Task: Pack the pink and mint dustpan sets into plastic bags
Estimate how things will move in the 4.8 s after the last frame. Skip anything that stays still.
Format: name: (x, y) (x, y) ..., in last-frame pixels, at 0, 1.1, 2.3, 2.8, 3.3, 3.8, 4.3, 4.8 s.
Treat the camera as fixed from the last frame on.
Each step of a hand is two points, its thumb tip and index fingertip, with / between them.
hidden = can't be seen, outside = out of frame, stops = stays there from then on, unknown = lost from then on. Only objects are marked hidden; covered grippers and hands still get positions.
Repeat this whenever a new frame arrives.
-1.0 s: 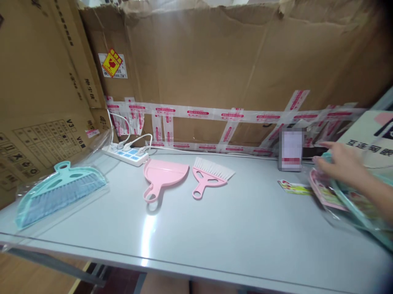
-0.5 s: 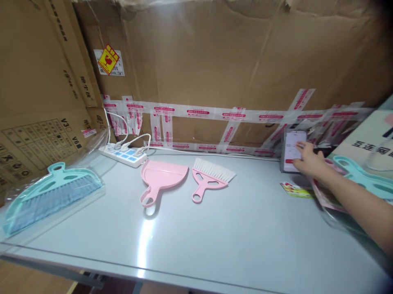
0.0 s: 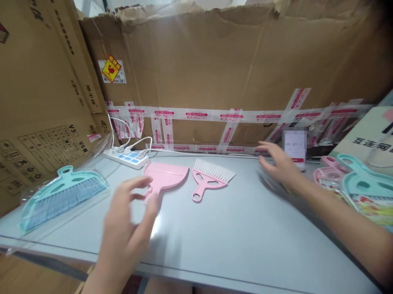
pink dustpan: (166, 176) (217, 182) (193, 177) (220, 204) (229, 215) (225, 214) (219, 197) (219, 197)
pink brush with white bristles: (210, 177) hidden (226, 194) (220, 192) (227, 205) (223, 204) (216, 192) (216, 191)
left hand: (159, 207)/(154, 190) (205, 160)/(207, 138) (190, 165)/(194, 158) (218, 183)/(213, 174) (222, 195)/(220, 183) (221, 195)/(221, 185) (148, 170)/(141, 155) (98, 161)/(101, 167)
right hand: (260, 157)/(255, 150) (234, 174)/(229, 172) (238, 172)/(235, 180) (230, 171)/(231, 171) (222, 174)/(218, 180) (221, 176)/(220, 181) (221, 181)/(217, 179) (222, 179)/(217, 176)

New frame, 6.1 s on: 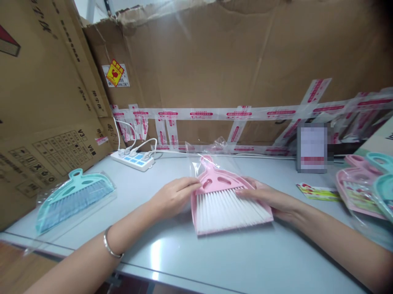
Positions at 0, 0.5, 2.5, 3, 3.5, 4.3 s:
pink dustpan: (226, 200) (222, 192) (211, 179) stops
pink brush with white bristles: (222, 194) (218, 185) (210, 174) stops
clear plastic bag: (210, 166) (214, 170) (214, 185) (217, 187) stops
colorful label card: (319, 193) (319, 193) hidden (277, 190) (261, 172) (212, 222)
left hand: (192, 193)/(204, 188) (205, 197)/(202, 179) (195, 189)/(187, 197) (191, 193)/(184, 196) (196, 187)/(199, 192) (195, 184)/(196, 191)
right hand: (232, 191)/(227, 184) (228, 186)/(224, 185) (288, 183)/(298, 191) (280, 194)/(270, 182) (258, 174)/(259, 175) (226, 228)/(204, 216)

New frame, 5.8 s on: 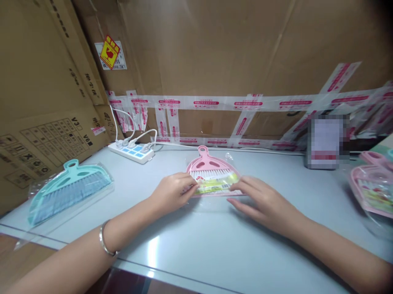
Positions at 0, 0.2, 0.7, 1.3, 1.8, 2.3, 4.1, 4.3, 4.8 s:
pink dustpan: (212, 175) (212, 175) (212, 175) (212, 175) (211, 173) (207, 171) (218, 179) (219, 178) (212, 181)
pink brush with white bristles: (209, 170) (209, 170) (209, 170) (209, 170) (209, 168) (205, 165) (217, 170) (219, 169) (210, 171)
clear plastic bag: (217, 185) (217, 186) (217, 186) (213, 177) (213, 175) (208, 176) (140, 126) (142, 142) (142, 142)
colorful label card: (215, 185) (215, 185) (213, 183) (213, 183) (212, 182) (209, 185) (237, 179) (240, 178) (236, 181)
left hand: (196, 186)/(197, 191) (195, 190)/(196, 195) (175, 208)/(200, 196) (190, 185)/(190, 184) (185, 185)/(184, 179) (192, 186)/(192, 168) (121, 130)/(126, 132) (131, 131)/(101, 118) (188, 155)/(184, 147)
right hand: (233, 198)/(231, 193) (247, 190)/(235, 181) (260, 198)/(238, 188) (238, 181)/(235, 174) (239, 181)/(237, 172) (241, 185)/(227, 180) (237, 178)/(239, 173) (238, 179)/(239, 171) (235, 179)/(230, 174)

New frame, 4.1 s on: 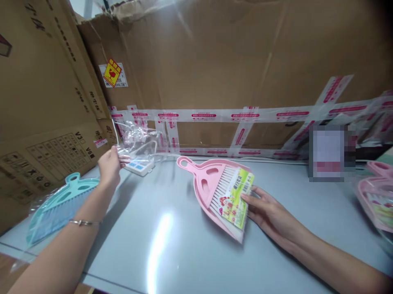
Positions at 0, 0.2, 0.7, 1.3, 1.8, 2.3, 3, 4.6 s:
pink dustpan: (218, 194) (220, 192) (212, 197) (219, 229) (220, 240) (205, 250) (184, 185) (176, 193)
pink brush with white bristles: (216, 186) (218, 185) (208, 190) (218, 221) (222, 232) (216, 242) (228, 195) (230, 202)
clear plastic bag: (140, 143) (140, 161) stops
colorful label card: (237, 197) (240, 196) (234, 200) (274, 181) stops
left hand: (123, 145)/(127, 146) (132, 148)/(103, 135) (186, 172)/(183, 162) (197, 196)/(194, 176) (205, 206)/(196, 185) (210, 223)/(216, 205) (170, 204)/(187, 202) (165, 174)/(176, 168)
right hand: (237, 194)/(240, 187) (239, 194)/(240, 185) (235, 195)/(230, 189) (216, 216)/(213, 198) (218, 214)/(218, 209) (216, 225)/(219, 224) (236, 196)/(223, 199) (312, 149)/(319, 159)

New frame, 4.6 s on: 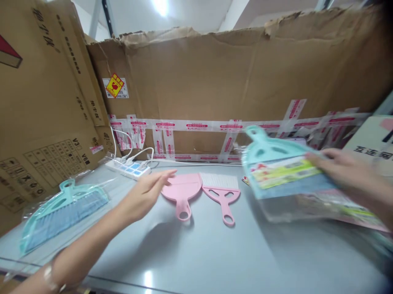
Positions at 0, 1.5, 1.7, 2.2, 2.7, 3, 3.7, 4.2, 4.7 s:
mint dustpan: (282, 167) (208, 176) (199, 186) (209, 193) (173, 178) (182, 180) (164, 172) stops
mint brush with blue bristles: (278, 161) (205, 166) (197, 176) (207, 183) (213, 164) (215, 182) (223, 188) stops
clear plastic bag: (286, 188) (103, 169) stops
colorful label card: (284, 172) (228, 175) (222, 192) (265, 181) stops
pink dustpan: (347, 208) (347, 208) (347, 208) (347, 208) (347, 208) (347, 208) (265, 198) (209, 191) (200, 178)
pink brush with white bristles: hidden (325, 189) (325, 189) (325, 189) (325, 189) (325, 189) (260, 184) (205, 180) (194, 170)
clear plastic bag: hidden (326, 203) (326, 203) (326, 203) (326, 203) (326, 203) (267, 207) (219, 211) (203, 190)
colorful label card: (326, 200) (326, 200) (326, 200) (326, 200) (326, 200) (326, 200) (265, 200) (216, 200) (209, 193)
left hand: (169, 173)/(176, 170) (153, 155)/(149, 142) (182, 166)/(185, 155) (199, 193)/(198, 171) (175, 177)/(166, 175) (193, 224)/(193, 194) (178, 184)/(181, 172) (192, 173)/(191, 171) (173, 168)/(175, 161)
right hand: (281, 154)/(287, 162) (223, 181)/(230, 175) (223, 190)/(223, 180) (206, 187)/(207, 171) (229, 175)/(225, 176) (238, 187)/(223, 180) unknown

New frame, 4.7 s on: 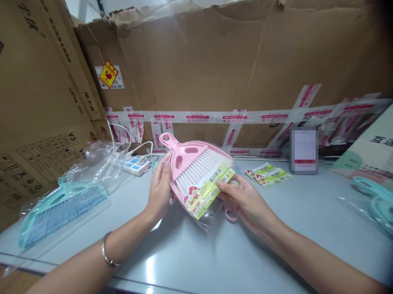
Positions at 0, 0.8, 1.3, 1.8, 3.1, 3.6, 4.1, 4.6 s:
pink dustpan: (196, 176) (190, 209) (236, 179) (194, 177) (170, 167) (167, 165) stops
pink brush with white bristles: (190, 166) (184, 201) (230, 171) (193, 171) (215, 172) stops
clear plastic bag: (201, 188) (171, 188) (100, 167) stops
colorful label card: (209, 190) (219, 214) (260, 182) (273, 161) (271, 175) stops
mint dustpan and brush set with label: (379, 200) (379, 200) (379, 200) (379, 200) (379, 200) (308, 191) (241, 182) (189, 170)
clear plastic bag: (368, 212) (368, 212) (368, 212) (368, 212) (368, 212) (308, 207) (252, 202) (193, 181)
left hand: (170, 163)/(173, 156) (172, 156)/(177, 161) (133, 142)/(107, 127) (183, 166)/(186, 153) (160, 183)/(173, 167) (161, 165)/(167, 151) (190, 170)/(192, 165) (172, 161)/(170, 153)
right hand: (215, 180)/(222, 179) (217, 195)/(224, 184) (256, 172)/(262, 166) (276, 154)/(308, 144) (240, 173)/(226, 166) unknown

